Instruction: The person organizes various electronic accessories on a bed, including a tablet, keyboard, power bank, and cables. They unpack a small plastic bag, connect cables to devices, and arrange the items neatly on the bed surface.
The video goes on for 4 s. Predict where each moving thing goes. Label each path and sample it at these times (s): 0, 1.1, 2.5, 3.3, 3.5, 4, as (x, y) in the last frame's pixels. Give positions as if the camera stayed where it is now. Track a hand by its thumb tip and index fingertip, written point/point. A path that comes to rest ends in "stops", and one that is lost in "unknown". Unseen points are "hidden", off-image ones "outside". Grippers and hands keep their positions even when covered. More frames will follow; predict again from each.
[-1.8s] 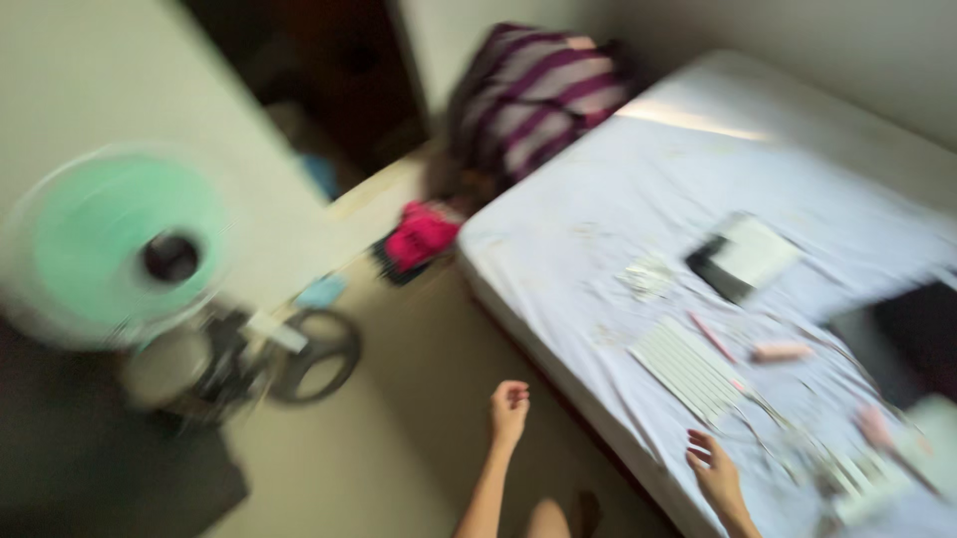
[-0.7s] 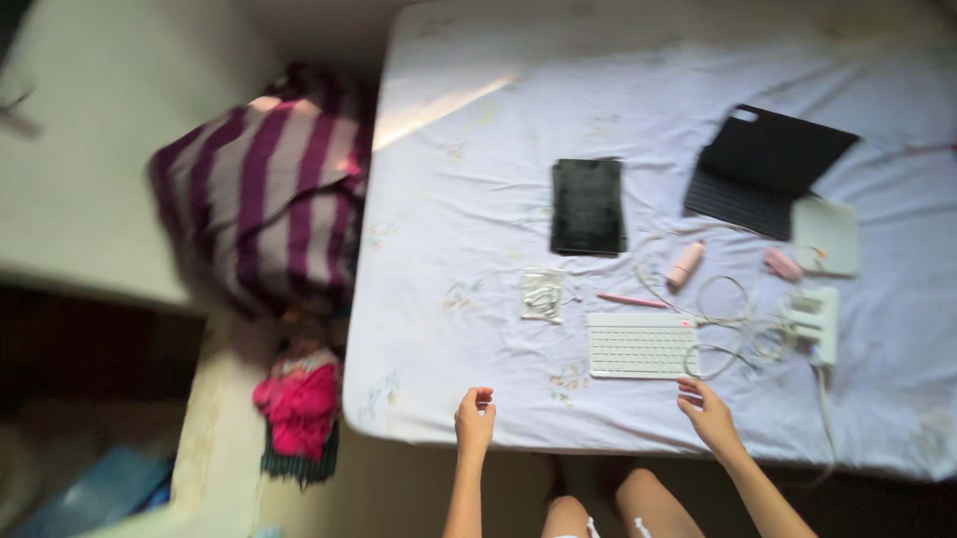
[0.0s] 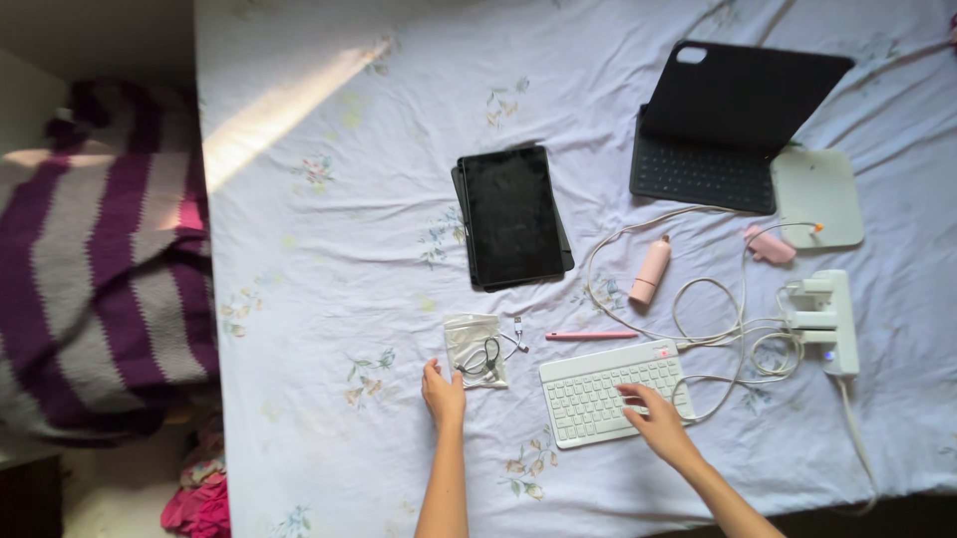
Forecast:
small clear plastic bag: (474, 351) (530, 356) (574, 343) (571, 347) (573, 356) (574, 347)
short black cable: (487, 356) (549, 361) hidden hidden hidden hidden
left hand: (458, 372)/(435, 359) (507, 334)/(510, 329) (564, 353)/(559, 339) (567, 354)/(567, 350) (567, 351)/(568, 354) (561, 341)/(573, 342)
right hand: (625, 411)/(621, 388) (560, 356)/(556, 347) (565, 356)/(560, 357) (570, 353)/(569, 365) (569, 343)/(574, 363) (570, 343)/(572, 360)

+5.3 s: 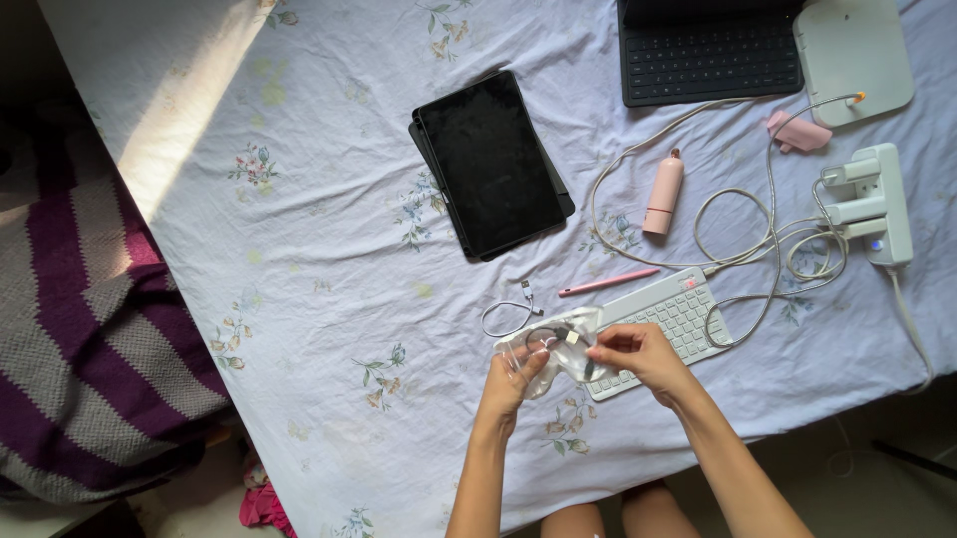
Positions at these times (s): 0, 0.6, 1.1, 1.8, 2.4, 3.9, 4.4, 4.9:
small clear plastic bag: (550, 348) (575, 344) (540, 368) (535, 385) stops
short black cable: (550, 332) (486, 350) (406, 347) (492, 368) (442, 328) (452, 335) stops
short white USB cable: (565, 338) (489, 366) (433, 350) (528, 343) (540, 359) (494, 365) (493, 368) (493, 359)
left hand: (549, 354)/(552, 344) (469, 356)/(478, 352) (400, 364)/(407, 362) (479, 373)/(489, 362) (479, 352)/(461, 334) (563, 338)/(561, 331) (557, 332)/(547, 326) (567, 304)/(564, 301)
right hand: (593, 354)/(593, 349) (618, 336)/(614, 332) (575, 360)/(575, 354) (542, 335)/(535, 325) (562, 348)/(557, 344) (568, 349)/(562, 348) (595, 299)/(586, 281) (583, 306)/(582, 298)

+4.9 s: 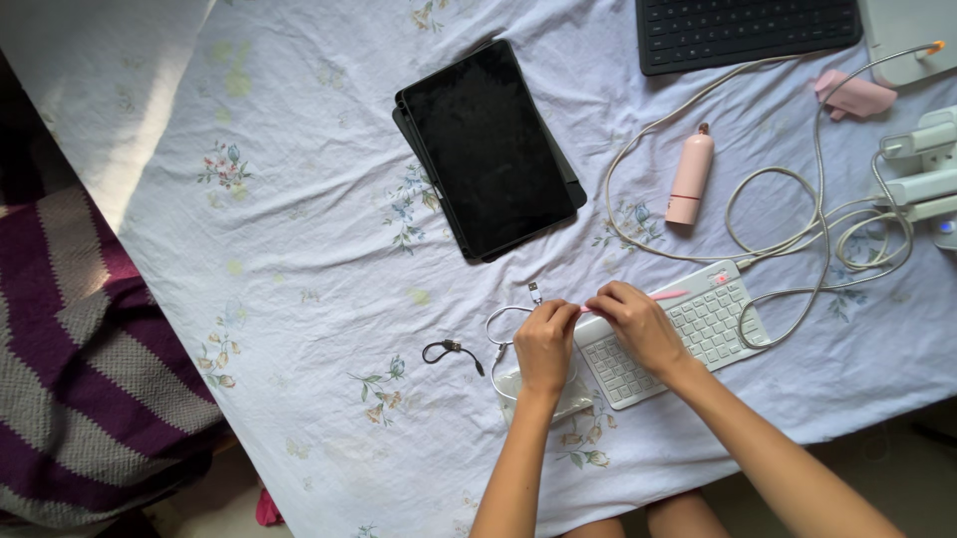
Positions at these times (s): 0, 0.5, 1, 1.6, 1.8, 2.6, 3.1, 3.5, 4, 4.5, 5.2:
short white USB cable: (496, 377) (496, 377) (496, 377) (496, 377) (496, 377) (559, 369) (503, 382) (569, 334) stops
pink stylus pen: (634, 300) (639, 309) (625, 325) (645, 330) (650, 326) (651, 346) (633, 355) (616, 362) (603, 369) (601, 369) (609, 372)
left hand: (578, 312)/(573, 309) (581, 317)/(575, 315) (578, 328)/(585, 315) (595, 314)/(600, 300) (582, 290)/(578, 287) (542, 332)/(538, 331) (568, 331)/(560, 333) stops
right hand: (596, 312)/(594, 303) (594, 314)/(599, 308) (602, 322)/(596, 323) (619, 316)/(608, 319) (632, 304)/(620, 301) (643, 307)/(630, 304) (629, 318)/(615, 310) (609, 326)/(592, 322) (592, 335)/(583, 334) (586, 341)/(577, 338) (584, 346)/(580, 342)

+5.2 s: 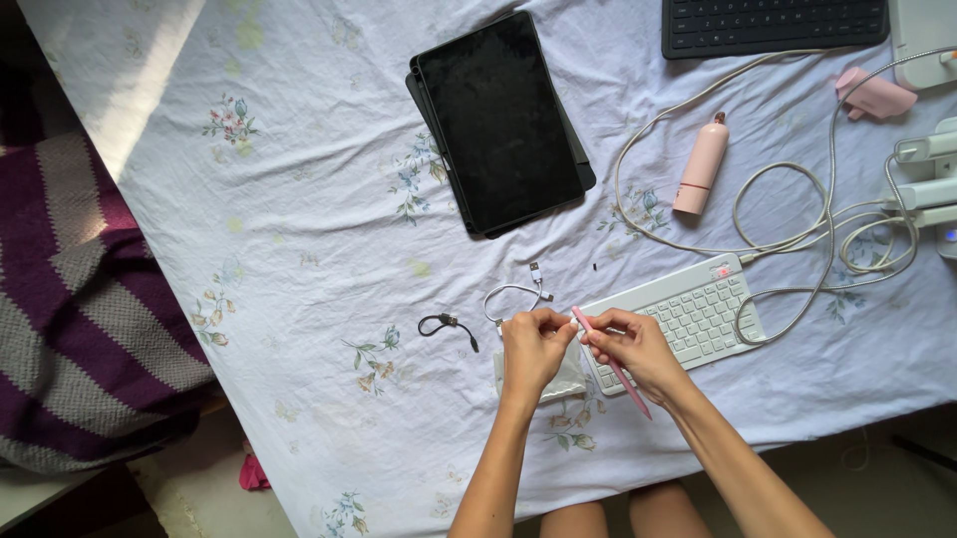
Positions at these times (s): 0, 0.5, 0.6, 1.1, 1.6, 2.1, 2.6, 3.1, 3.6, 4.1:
short white USB cable: (571, 324) (496, 327) (495, 327) hidden hidden hidden hidden (499, 354) stops
pink stylus pen: (613, 363) (618, 370) (623, 373) (593, 280) (579, 273) (587, 276) stops
pink mini power bank: (875, 94) (875, 94) (875, 94) (875, 94) (875, 94) (875, 94) (875, 94) (839, 116) (851, 124) (821, 215)
left hand: (572, 325)/(566, 321) (576, 330)/(572, 322) (574, 328)/(569, 325) (561, 320)/(555, 316) (561, 314)/(553, 320) (555, 324)/(544, 302) (589, 315)/(587, 297) (650, 269)/(644, 253) (631, 278)/(624, 261) (610, 296)/(607, 279)
right hand: (590, 337)/(586, 333) (594, 333)/(583, 325) (594, 333)/(576, 333) (596, 323)/(585, 305) (586, 329)/(580, 308) (670, 345)/(660, 327) (793, 279)/(786, 261) (864, 143)/(873, 107) (839, 142)/(872, 106) (873, 211)/(805, 203)

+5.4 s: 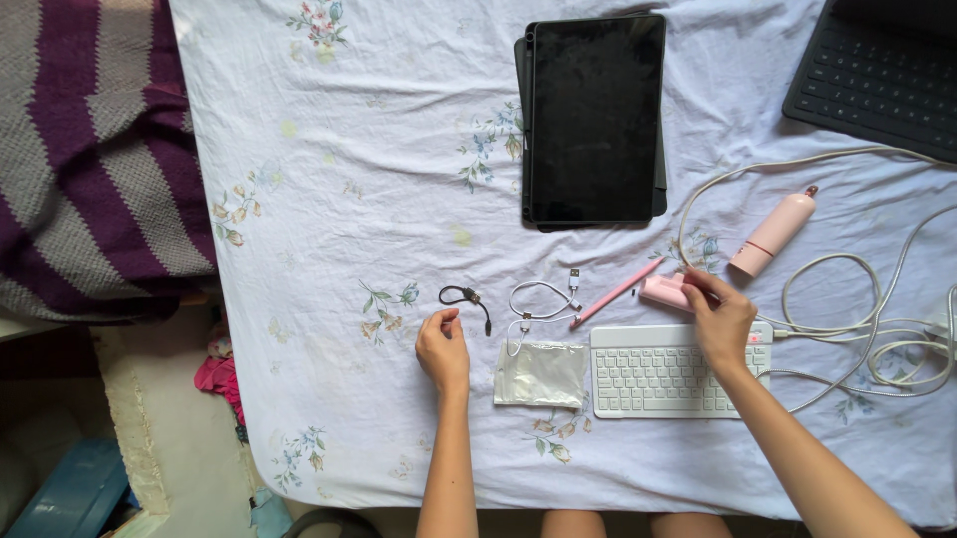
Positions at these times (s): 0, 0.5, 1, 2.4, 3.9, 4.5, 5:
short black cable: (467, 299) (464, 302) (605, 325) (659, 286) (700, 320) stops
pink mini power bank: (668, 293) (669, 294) (679, 291) (679, 291) (687, 309) stops
left hand: (457, 320)/(456, 313) (486, 324)/(481, 326) (606, 319)/(612, 303) (665, 289)/(662, 278) (693, 324)/(685, 322) (700, 324)/(690, 325) (701, 323)/(689, 321)
right hand: (687, 285)/(689, 268) (689, 296)/(692, 276) (676, 327)/(654, 311) (673, 348)/(670, 335) (700, 333)/(698, 307) (702, 336)/(706, 305) (702, 336)/(705, 305)

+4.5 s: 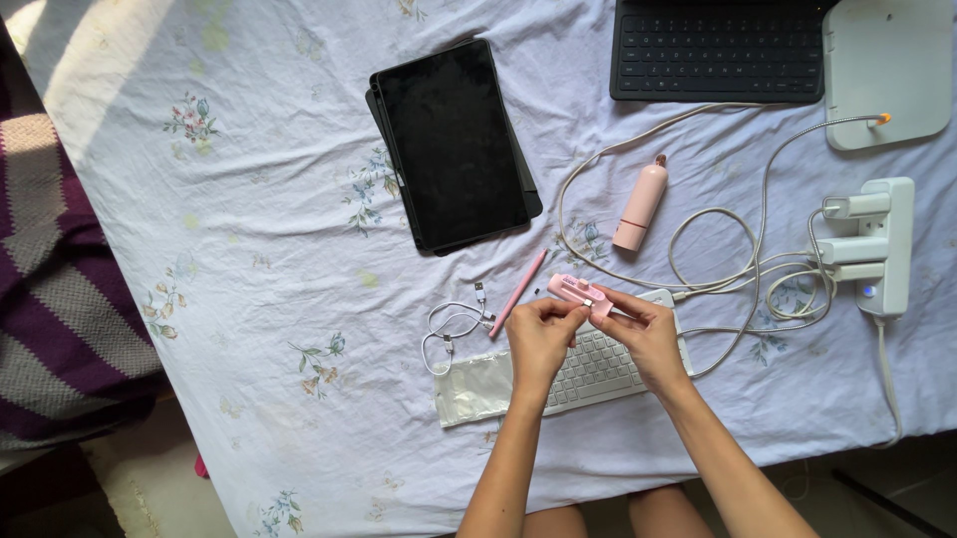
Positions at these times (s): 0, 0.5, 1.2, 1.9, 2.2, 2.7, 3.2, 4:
short black cable: (580, 306) (579, 307) (577, 309) (574, 299) (552, 289) (525, 271) (415, 312) (389, 305)
pink mini power bank: (580, 294) (579, 295) (578, 300) (595, 279) (579, 261) (565, 267) (451, 296) (416, 289)
left hand: (584, 309)/(579, 311) (583, 307)/(577, 308) (582, 310)/(577, 308) (556, 313)/(553, 305) (510, 294)/(510, 292) (491, 262)/(493, 256) (383, 314)/(386, 308) (405, 340)/(403, 331)
right hand: (595, 318)/(596, 288) (595, 318)/(595, 287) (592, 323)/(594, 290) (613, 295)/(610, 277) (594, 275)/(595, 254) (582, 278)/(585, 259) (469, 287)/(461, 273) (487, 276)/(479, 264)

